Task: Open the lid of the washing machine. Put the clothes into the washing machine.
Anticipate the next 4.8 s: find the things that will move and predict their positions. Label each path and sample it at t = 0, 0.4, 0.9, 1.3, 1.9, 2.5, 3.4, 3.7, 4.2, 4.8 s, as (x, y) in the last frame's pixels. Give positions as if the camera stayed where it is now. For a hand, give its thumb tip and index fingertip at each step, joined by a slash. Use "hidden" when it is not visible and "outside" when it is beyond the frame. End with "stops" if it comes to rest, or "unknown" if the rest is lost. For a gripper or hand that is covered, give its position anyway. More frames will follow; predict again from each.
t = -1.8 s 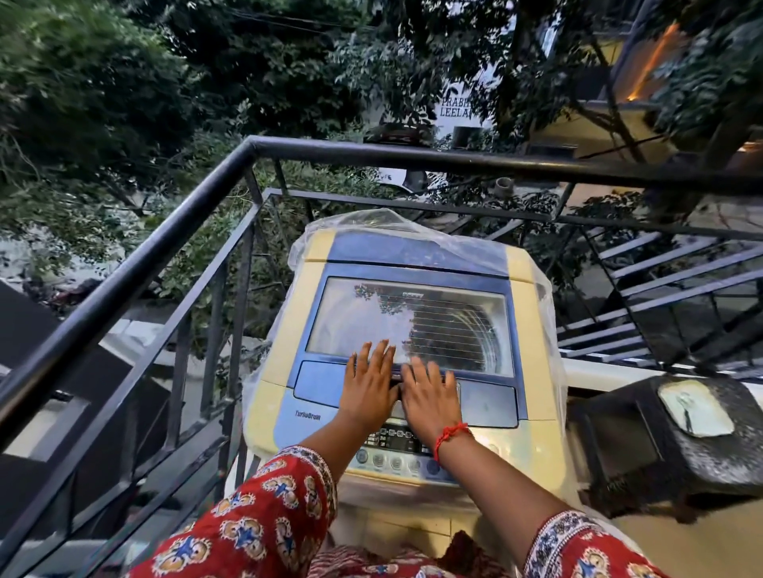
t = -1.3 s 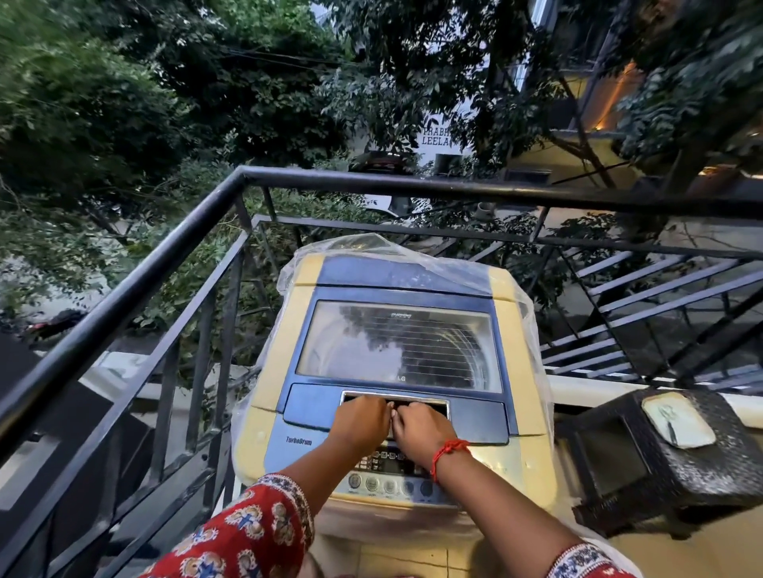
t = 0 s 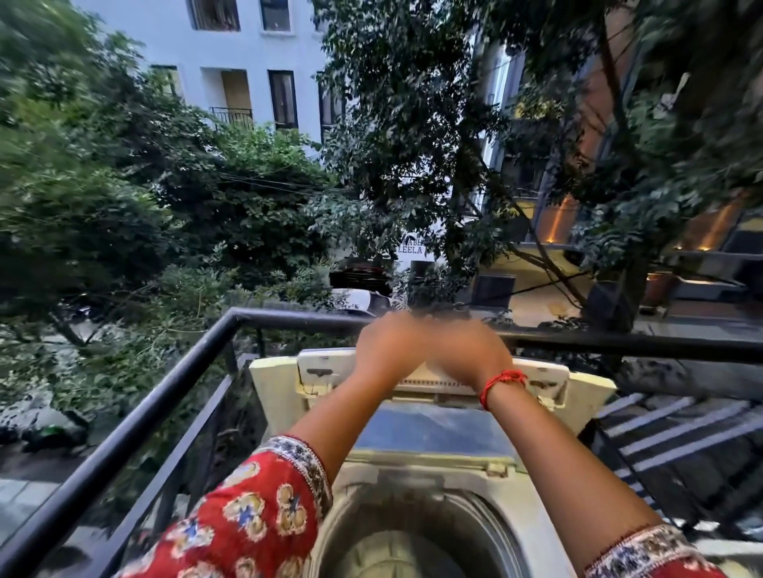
washing machine lid: (429, 405) (427, 387) (427, 387) (424, 391) (400, 374) stops
left hand: (430, 317)/(406, 346) (421, 287)/(403, 310) (420, 281)/(407, 304) (423, 284)/(417, 301) (566, 336)/(558, 343) outside outside outside outside outside
right hand: (434, 323)/(446, 352) (427, 291)/(443, 322) (426, 284)/(438, 310) (427, 294)/(433, 315) (573, 351)/(562, 353) outside outside outside outside outside

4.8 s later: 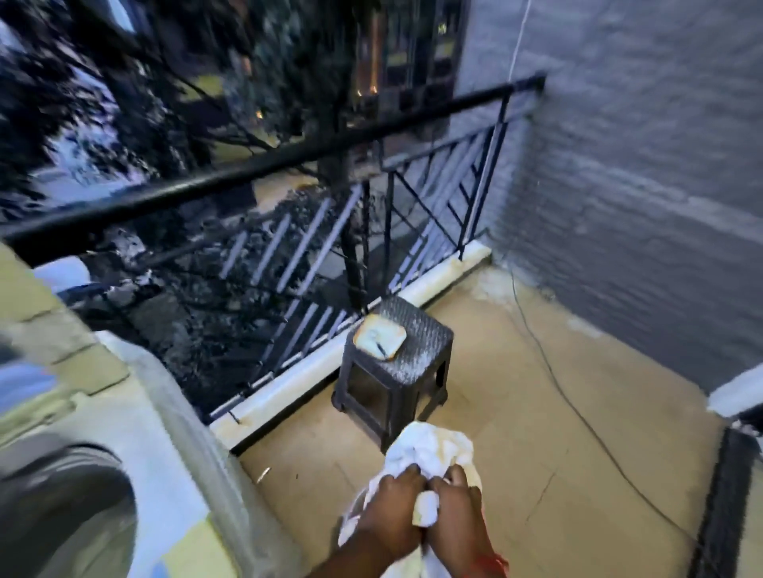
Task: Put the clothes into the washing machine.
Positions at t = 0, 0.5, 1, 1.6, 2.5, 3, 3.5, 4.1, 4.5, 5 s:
bunch of white clothes: (420, 483) (168, 450) outside outside (89, 576) stops
pink curtain with eyelets: (396, 554) (396, 554) (396, 554) (396, 554) (396, 554) (396, 554) (396, 554) (396, 554) (409, 546) (428, 525)
left hand: (422, 511)/(428, 480) (155, 505)/(160, 467) outside outside (201, 508)/(209, 458) (396, 525)/(397, 482) (406, 556)/(407, 496) outside/(405, 532) (402, 558)/(408, 539) (414, 515)/(428, 523)
right hand: (423, 510)/(423, 486) (158, 484)/(149, 466) outside outside (211, 501)/(218, 460) (418, 546)/(427, 488) (412, 568)/(435, 501) (398, 575)/(414, 529) (405, 562)/(406, 550) (434, 550)/(426, 537)

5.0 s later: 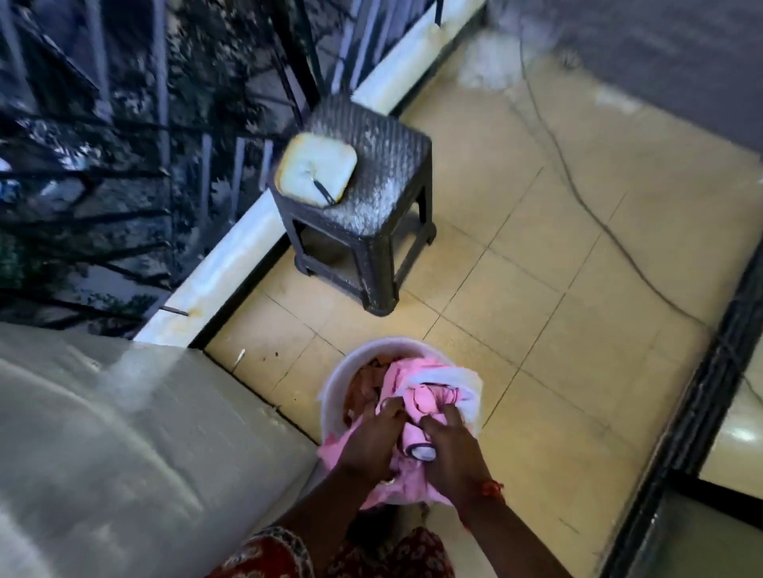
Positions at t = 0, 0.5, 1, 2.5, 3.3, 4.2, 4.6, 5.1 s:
pink curtain with eyelets: (411, 427) (413, 415) hidden outside outside stops
left hand: (393, 414)/(414, 414) (319, 498)/(399, 383) unknown
right hand: (423, 453)/(412, 434) outside/(400, 499) unknown

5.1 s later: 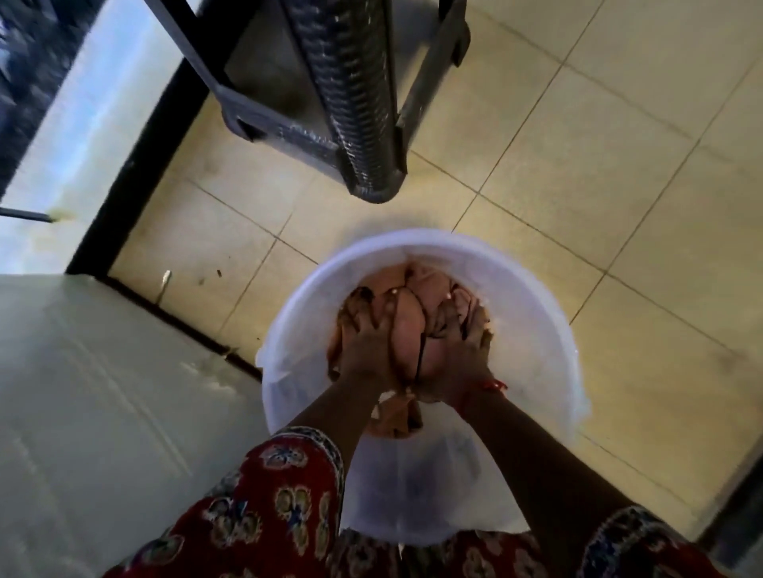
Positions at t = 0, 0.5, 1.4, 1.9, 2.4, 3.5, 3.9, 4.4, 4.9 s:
orange-brown cloth: (408, 340) (407, 337) (418, 379) hidden hidden hidden hidden hidden hidden
left hand: (419, 378)/(386, 287) (407, 373)/(386, 296) (433, 380)/(393, 325) unknown
right hand: (399, 376)/(448, 298) (407, 368)/(431, 301) (431, 404)/(458, 332) unknown

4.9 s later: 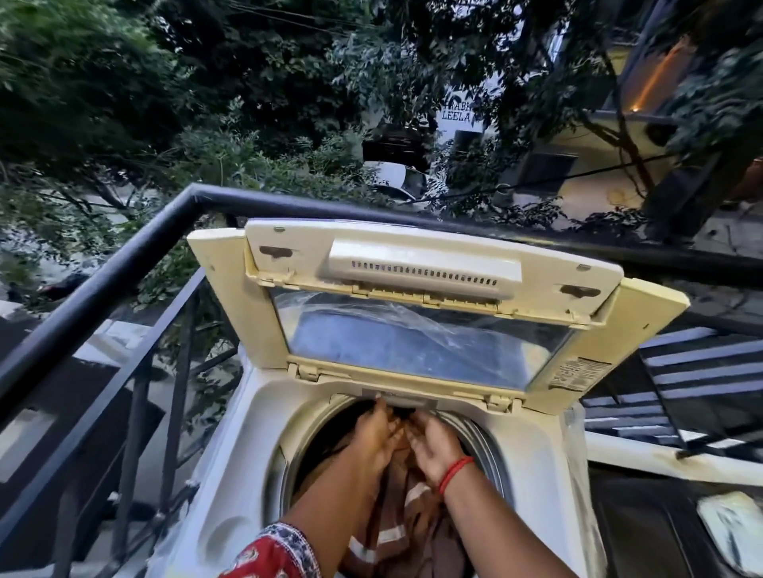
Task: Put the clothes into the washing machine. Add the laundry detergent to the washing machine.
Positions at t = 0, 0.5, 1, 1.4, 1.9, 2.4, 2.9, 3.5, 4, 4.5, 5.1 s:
square detergent plate: (734, 530) (734, 530) (734, 530) (734, 530) (734, 530) (734, 530) (744, 534) (735, 529) (680, 521) (436, 516) (363, 495)
metal spoon: (730, 539) (730, 539) (730, 539) (730, 539) (730, 539) (730, 539) (730, 539) (735, 540) (667, 535) (429, 529) (411, 483)
left hand: (385, 397)/(399, 404) (368, 393)/(396, 403) (365, 420)/(387, 432) (429, 454)/(434, 463) (704, 541)/(699, 560) (732, 522)/(713, 523) (708, 504)/(688, 495) (681, 504)/(677, 505) (644, 517)/(629, 520) (387, 515)/(395, 530) (314, 497)/(325, 506)
right hand: (411, 415)/(411, 408) (422, 414)/(419, 413) (422, 441)/(412, 439) (474, 465)/(467, 462) outside/(722, 572) outside (752, 574)/(749, 577) outside (698, 568)/(754, 557) (430, 565)/(448, 546) (414, 517)/(416, 539)

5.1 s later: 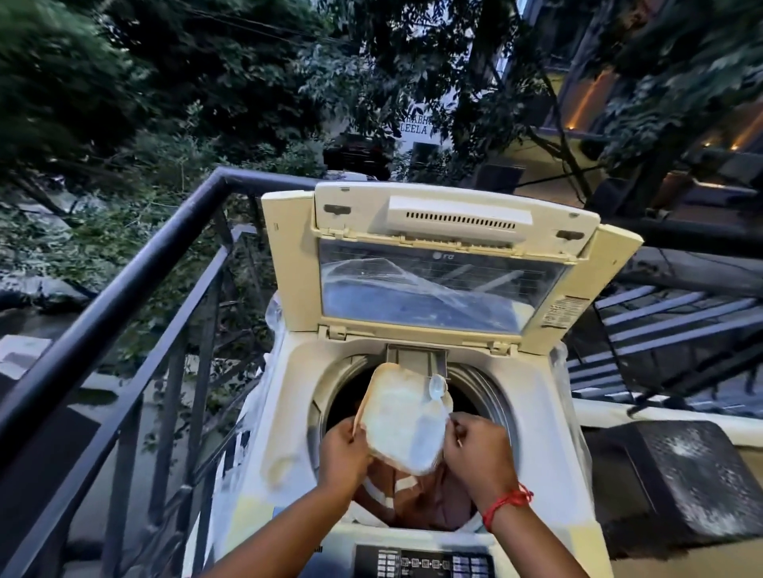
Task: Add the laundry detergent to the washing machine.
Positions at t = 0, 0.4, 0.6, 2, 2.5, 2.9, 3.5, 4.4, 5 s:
square detergent plate: (404, 417) (407, 418) (406, 413) (379, 421) (408, 425) (473, 437) (719, 505) (700, 495) (708, 488)
metal spoon: (444, 403) (409, 408) (396, 409) (423, 365) (413, 408) (471, 435) (708, 510) (699, 501) (710, 493)
left hand: (362, 423)/(374, 429) (369, 431)/(379, 430) (368, 428)/(378, 430) (339, 433)/(349, 432) (369, 435)/(378, 432) (428, 439)/(437, 445) (668, 475)/(673, 482) (660, 468)/(656, 471) (665, 465)/(666, 465)
right hand: (450, 426)/(454, 441) (412, 423)/(421, 446) (400, 424)/(404, 444) (453, 404)/(439, 389) (438, 439)/(429, 427) (481, 466)/(485, 453) (747, 557)/outside (706, 523)/(718, 530) (736, 529)/(725, 529)

